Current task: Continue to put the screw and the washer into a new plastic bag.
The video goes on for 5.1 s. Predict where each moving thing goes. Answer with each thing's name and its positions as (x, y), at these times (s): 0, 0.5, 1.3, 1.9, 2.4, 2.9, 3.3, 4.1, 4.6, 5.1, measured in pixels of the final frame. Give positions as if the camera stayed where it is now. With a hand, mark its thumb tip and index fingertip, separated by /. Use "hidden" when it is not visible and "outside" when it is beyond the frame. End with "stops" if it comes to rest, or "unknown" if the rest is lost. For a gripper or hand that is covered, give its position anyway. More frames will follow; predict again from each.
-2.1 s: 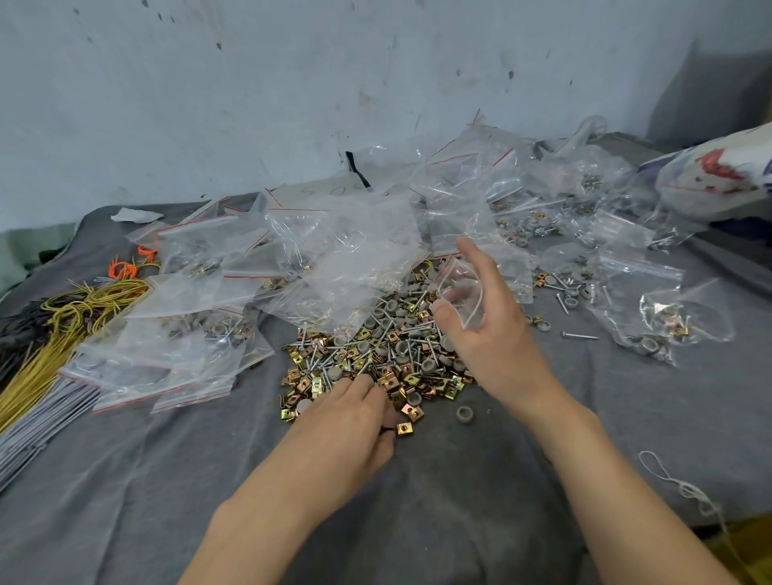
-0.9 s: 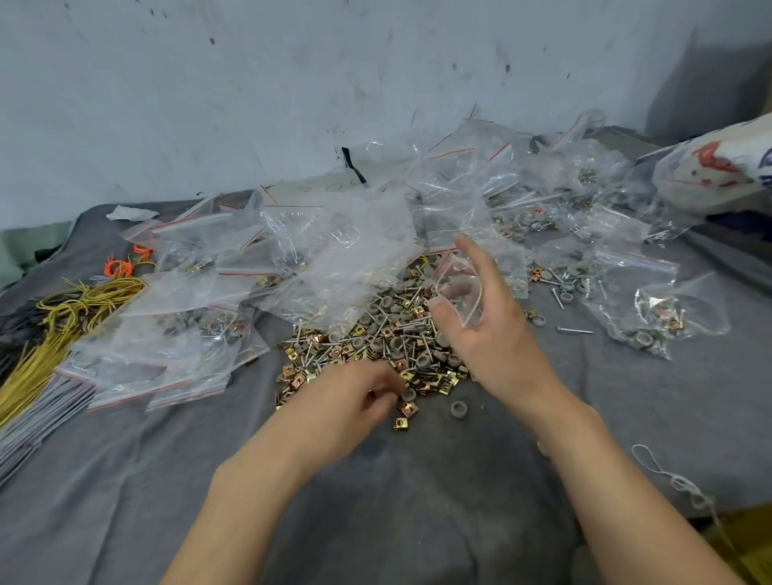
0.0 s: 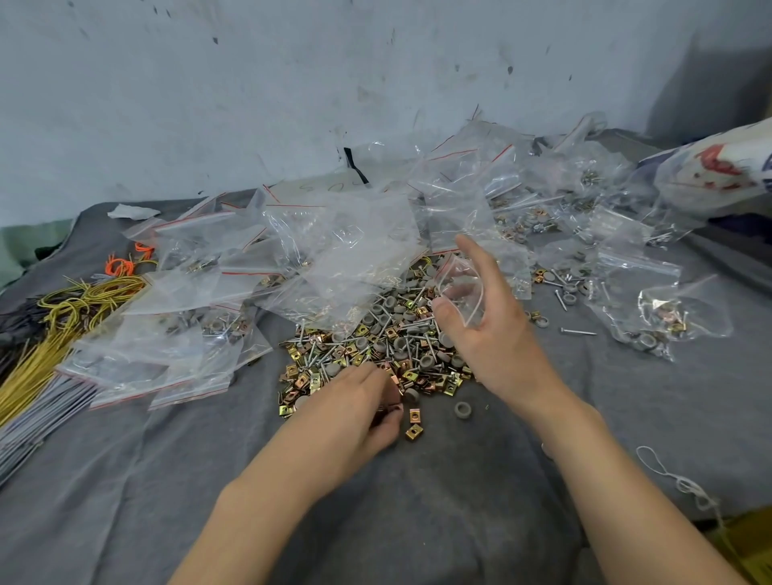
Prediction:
clear zip bag with hardware: (461, 309) (458, 310) (466, 309) (421, 351) (395, 345) (398, 330) (396, 331) (399, 333) (396, 337) (394, 337)
left hand: (405, 406)/(395, 399) (415, 274)/(425, 268) (401, 260)/(413, 248) (395, 313)/(394, 286) (362, 298)/(367, 294) (352, 289)/(363, 295) (352, 288)/(360, 298) (363, 287)/(372, 305) (362, 288)/(374, 308) (370, 291)/(380, 298)
right hand: (433, 302)/(456, 237) (425, 306)/(452, 239) (433, 287)/(447, 217) (413, 274)/(388, 252) (419, 294)/(406, 292) (430, 271)/(407, 286) (427, 270)/(404, 285) (418, 283)/(404, 285) (411, 286)/(400, 291) (407, 286)/(395, 286)

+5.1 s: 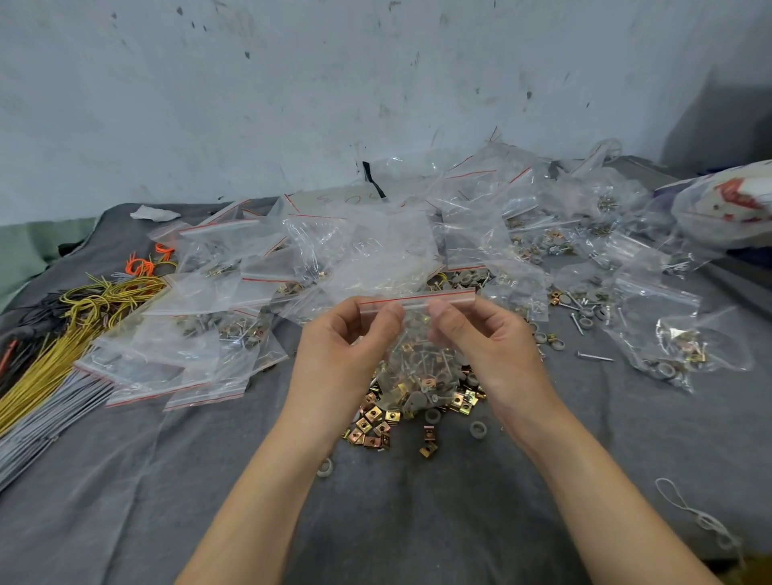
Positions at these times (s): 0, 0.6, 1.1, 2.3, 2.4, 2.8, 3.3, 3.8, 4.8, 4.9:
left hand: (395, 306)/(405, 314) (410, 311)/(415, 312) (413, 313)/(418, 312) (394, 301)/(399, 314) (390, 300)/(396, 312) (387, 299)/(391, 311) (383, 298)/(390, 312) (440, 299)/(438, 296) (438, 308)/(430, 311) (442, 309)/(434, 312)
right hand: (433, 304)/(421, 302) (432, 308)/(417, 305) (426, 312)/(412, 308) (438, 298)/(430, 297) (446, 296)/(434, 294) (454, 296)/(442, 294) (454, 296)/(442, 298) (441, 296)/(429, 301) (441, 300)/(426, 303) (445, 298)/(431, 308)

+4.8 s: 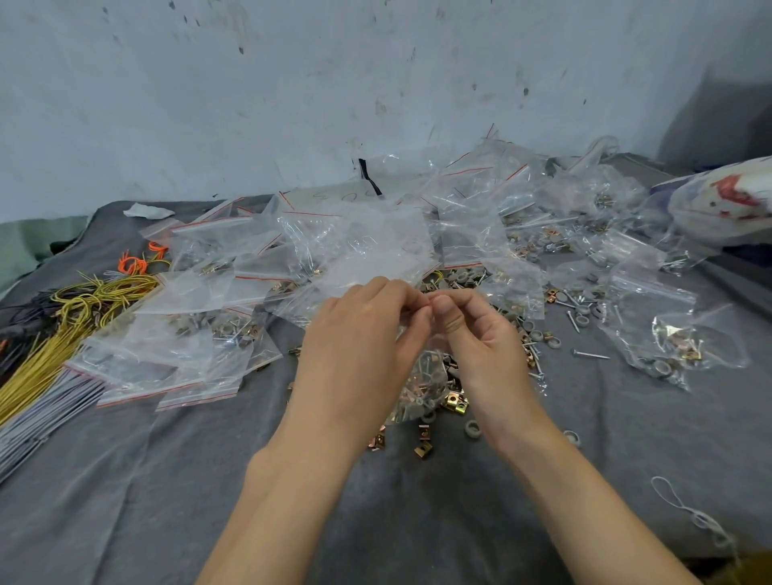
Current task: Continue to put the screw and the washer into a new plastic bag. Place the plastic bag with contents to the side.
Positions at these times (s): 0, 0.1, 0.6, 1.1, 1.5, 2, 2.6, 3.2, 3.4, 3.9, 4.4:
clear zip bag with hardware: (419, 364) (420, 365) (429, 353) (497, 310) (437, 334) (415, 350) (406, 346) (359, 272) (273, 147) (308, 246) (278, 181)
left hand: (432, 306)/(424, 309) (436, 307)/(428, 310) (423, 311)/(419, 312) (332, 295)/(338, 303) (415, 300)/(408, 269) (407, 308)/(410, 310) (383, 306)/(355, 308) (358, 198)/(365, 217) (208, 98)/(223, 109) (307, 225)/(299, 219) (266, 144)/(276, 154)
right hand: (436, 298)/(420, 301) (440, 296)/(426, 306) (434, 295)/(427, 300) (531, 261)/(524, 264) (455, 277)/(446, 275) (418, 295)/(413, 305) (422, 286)/(427, 297) (469, 250)/(464, 226) (474, 265)/(473, 242) (483, 271)/(479, 249) (493, 263)/(489, 242)

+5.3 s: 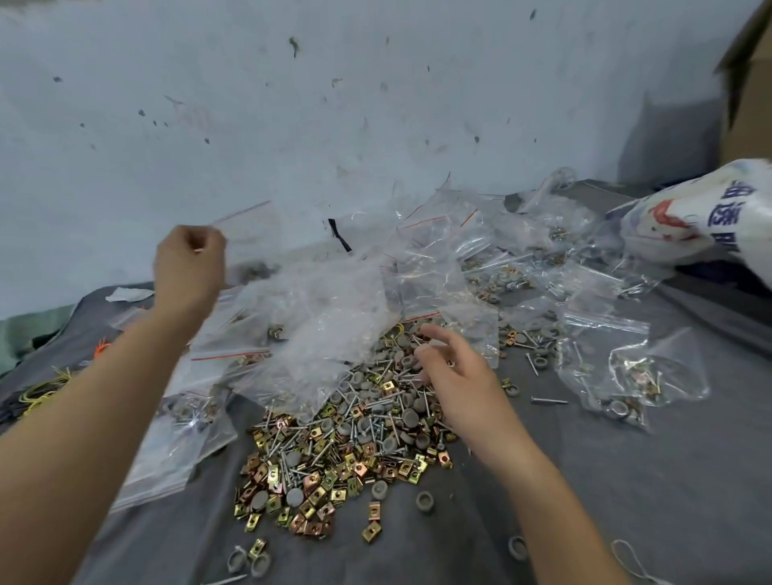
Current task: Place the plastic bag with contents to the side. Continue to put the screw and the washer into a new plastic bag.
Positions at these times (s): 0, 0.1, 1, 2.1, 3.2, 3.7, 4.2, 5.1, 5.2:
clear zip bag with hardware: (245, 247) (234, 269) (186, 325) stops
clear zip bag with red seal: hidden hidden hidden (342, 412) (347, 412) (372, 409) (355, 420) (357, 408) (361, 407)
left hand: (217, 236)/(226, 244) (206, 250)/(208, 243) (305, 285)/(317, 287) (293, 401)/(300, 398) (293, 404)/(309, 428) (315, 418)/(335, 427) (331, 411)/(342, 433) (328, 424)/(334, 422) (342, 428)/(361, 421)
right hand: (422, 341)/(418, 320) (423, 338)/(418, 318) (429, 329)/(422, 319) (387, 350)/(387, 354) (403, 329)/(383, 355) (429, 335)/(407, 354) (322, 416)/(336, 384) (364, 401)/(371, 413) (357, 411)/(367, 418)

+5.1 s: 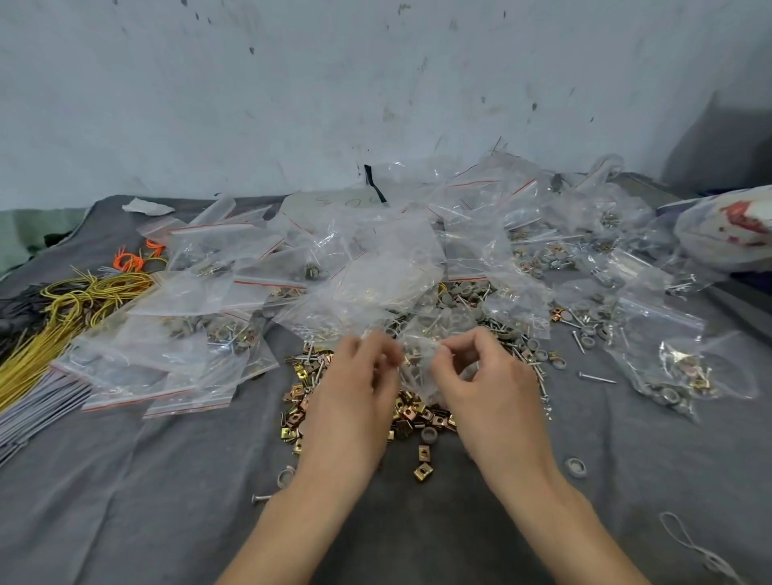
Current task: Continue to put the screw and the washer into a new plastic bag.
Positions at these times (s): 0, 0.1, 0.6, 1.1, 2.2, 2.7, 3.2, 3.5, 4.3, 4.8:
clear zip bag with red seal: (427, 353) (430, 354) (425, 372) (429, 385) (422, 396) (436, 386) (458, 368) (460, 367) (464, 357) (469, 355)
silver screw: hidden hidden hidden hidden hidden hidden hidden (344, 387) (417, 334) hidden
left hand: (392, 365)/(402, 363) (403, 371)/(425, 367) (403, 365)/(419, 376) (433, 412)/(436, 378) (429, 414)/(427, 416) (336, 350)/(346, 354) (359, 396)/(363, 374) (348, 387)/(359, 377) (440, 337)/(439, 318) (410, 342)/(412, 317)
right hand: (437, 348)/(443, 361) (429, 356)/(440, 365) (378, 405)/(389, 342) (403, 426)/(406, 328) (403, 430)/(403, 380) (409, 396)/(419, 365) (427, 384)/(442, 337) (432, 381)/(445, 334) (432, 372)/(445, 317) (437, 371)/(454, 304)

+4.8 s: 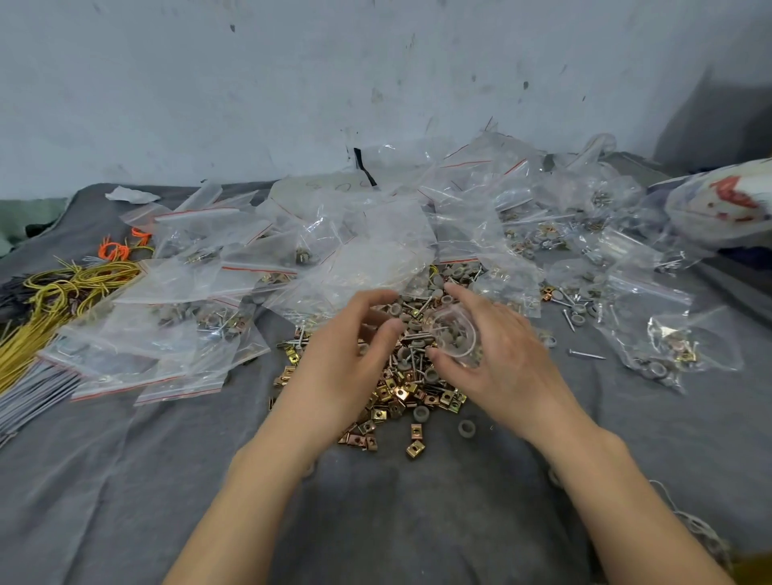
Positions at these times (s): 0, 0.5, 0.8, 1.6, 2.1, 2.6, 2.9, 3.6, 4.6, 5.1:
clear zip bag with red seal: (460, 334) (461, 331) (459, 328) (453, 324) (421, 333) (425, 324) (423, 327) (411, 324) (431, 311) (427, 316)
grey plastic washer: (305, 466) (305, 466) (306, 466) (278, 356) hidden hidden hidden hidden hidden hidden
grey plastic washer: (281, 462) (281, 462) (281, 462) (281, 462) (281, 462) (281, 462) (281, 462) (281, 462) (306, 331) (351, 310)
left hand: (400, 321)/(402, 297) (349, 418)/(347, 402) (312, 490)/(314, 448) (277, 350)/(296, 344) (368, 309)/(376, 294) (398, 306)/(406, 288) (418, 345)/(421, 339) (295, 404)/(305, 393) (305, 330)/(330, 317) (343, 299)/(366, 296)
right hand: (428, 350)/(444, 283) (440, 353)/(452, 284) (436, 352)/(453, 282) (432, 348)/(451, 275) (403, 356)/(414, 290) (405, 345)/(420, 277) (402, 349)/(412, 281) (388, 343)/(411, 279) (409, 323)/(436, 265) (407, 326)/(430, 267)

